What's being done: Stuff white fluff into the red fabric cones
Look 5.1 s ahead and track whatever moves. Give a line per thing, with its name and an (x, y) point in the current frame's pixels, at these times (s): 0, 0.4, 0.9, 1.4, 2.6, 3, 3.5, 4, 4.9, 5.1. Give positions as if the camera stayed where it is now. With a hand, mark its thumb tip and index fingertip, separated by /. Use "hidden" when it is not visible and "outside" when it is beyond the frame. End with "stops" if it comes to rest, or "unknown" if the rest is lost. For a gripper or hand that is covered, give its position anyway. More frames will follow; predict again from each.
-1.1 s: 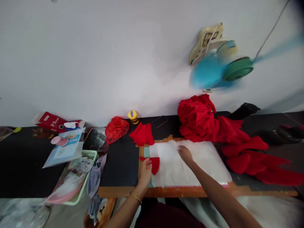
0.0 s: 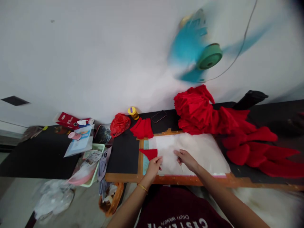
red fabric cone: (151, 153) (146, 153) (138, 153) (136, 154) hidden (143, 152) (145, 151) stops
tuft of white fluff: (169, 156) (160, 158) (152, 159) (149, 160) (163, 149) (159, 152) (162, 154) (164, 155) stops
left hand: (164, 158)/(163, 158) (160, 156)/(158, 157) (149, 155)/(151, 155) (146, 156)/(148, 157) unknown
right hand: (173, 151)/(176, 157) (162, 155)/(164, 158) (154, 156)/(156, 156) (150, 155)/(152, 154) (161, 153)/(165, 155) (166, 153)/(168, 152) (169, 152)/(168, 151) (171, 155)/(169, 152) (166, 154)/(165, 154) (167, 154)/(169, 160)

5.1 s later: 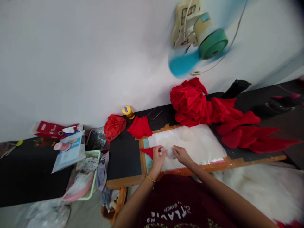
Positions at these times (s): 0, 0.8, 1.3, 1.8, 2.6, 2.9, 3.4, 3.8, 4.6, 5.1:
red fabric cone: (150, 151) (151, 152) (152, 152) (152, 151) (151, 152) (152, 154) (153, 158) (156, 157) (155, 150) (145, 149)
tuft of white fluff: (169, 151) (171, 154) (172, 153) (168, 152) (166, 155) (165, 157) (158, 166) (164, 158) hidden hidden
left hand: (167, 151)/(165, 148) (167, 148)/(167, 149) (165, 154)/(164, 151) (162, 158)/(161, 153) (156, 158)/(155, 155) (152, 156)/(154, 152) (153, 157)/(155, 155) (157, 158)/(159, 153) (152, 154)/(146, 148) unknown
right hand: (171, 149)/(174, 155) (173, 148)/(171, 149) (177, 152)/(179, 143) (173, 159)/(168, 158) unknown

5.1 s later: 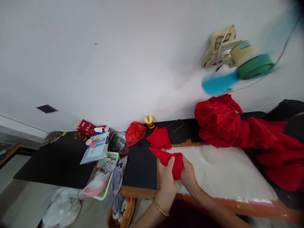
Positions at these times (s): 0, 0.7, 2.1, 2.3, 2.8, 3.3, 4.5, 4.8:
red fabric cone: (169, 160) (166, 155) (166, 153) (168, 154) (164, 156) (172, 159) (172, 158) (166, 156)
right hand: (172, 162)/(172, 160) (176, 163)/(172, 162) (174, 172)/(169, 157) (178, 166)/(172, 158) (181, 174)/(174, 165) (181, 163)/(175, 159) (181, 169)/(173, 154) (181, 170)/(176, 156)

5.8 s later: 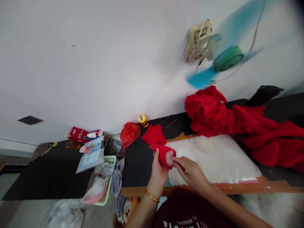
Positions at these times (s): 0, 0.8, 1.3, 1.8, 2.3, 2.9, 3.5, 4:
red fabric cone: (163, 154) (163, 156) (159, 155) (161, 157) (161, 156) (166, 156) (167, 155) (170, 158)
tuft of white fluff: (170, 158) (174, 161) (169, 159) (171, 164) (167, 162) (173, 165) hidden hidden
left hand: (160, 149)/(166, 148) (162, 154)/(167, 150) (158, 151)/(160, 145) (162, 152)/(164, 148) (155, 148)/(163, 148) (163, 150)/(168, 149) (167, 152)/(166, 147) (173, 159)/(167, 147)
right hand: (176, 163)/(170, 160) (176, 166)/(172, 158) (177, 166)/(173, 159) (176, 166)/(172, 159) (175, 165)/(170, 158) (179, 157)/(177, 153) (178, 171)/(169, 167) (180, 172)/(173, 162)

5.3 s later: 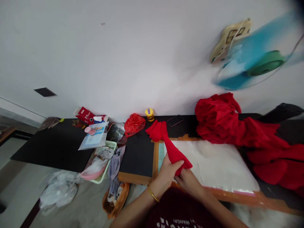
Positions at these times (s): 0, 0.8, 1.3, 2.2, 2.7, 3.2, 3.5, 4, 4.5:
red fabric cone: (176, 156) (172, 155) (167, 151) (171, 152) (172, 151) (170, 149) (172, 149) (168, 149) (178, 155)
tuft of white fluff: hidden hidden (173, 154) (175, 157) (177, 159) (178, 155) (178, 155) (171, 151) (182, 166)
left hand: (183, 161)/(178, 154) (177, 154)/(175, 151) (170, 148)/(170, 149) (173, 149)/(171, 146) (170, 146)/(174, 147) (169, 144)/(171, 145) (171, 147)/(176, 147) (164, 144)/(168, 143) (178, 155)/(177, 150)
right hand: (176, 174)/(173, 173) (179, 171)/(176, 168) (175, 167)/(169, 158) (188, 159)/(183, 154) (180, 156)/(176, 155) (180, 153)/(177, 156) (177, 156)/(174, 153) (185, 154)/(183, 147) (180, 165)/(183, 146)

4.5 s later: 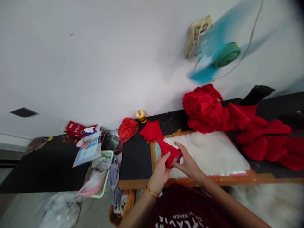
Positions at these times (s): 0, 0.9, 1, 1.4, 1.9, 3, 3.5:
red fabric cone: (171, 153) (179, 150) (179, 149) (194, 153) (196, 151) (195, 153) (225, 168)
left hand: (170, 152)/(170, 148) (182, 161)/(176, 149) (185, 163)/(177, 149) (195, 156)/(192, 147) (200, 150)/(195, 144) (204, 148)/(200, 146) (211, 155)/(206, 150)
right hand: (174, 162)/(175, 143) (177, 158)/(175, 150) (179, 158)/(177, 151) (191, 160)/(189, 151) (192, 161)/(189, 152) (192, 166)/(190, 156) (226, 181)/(225, 171)

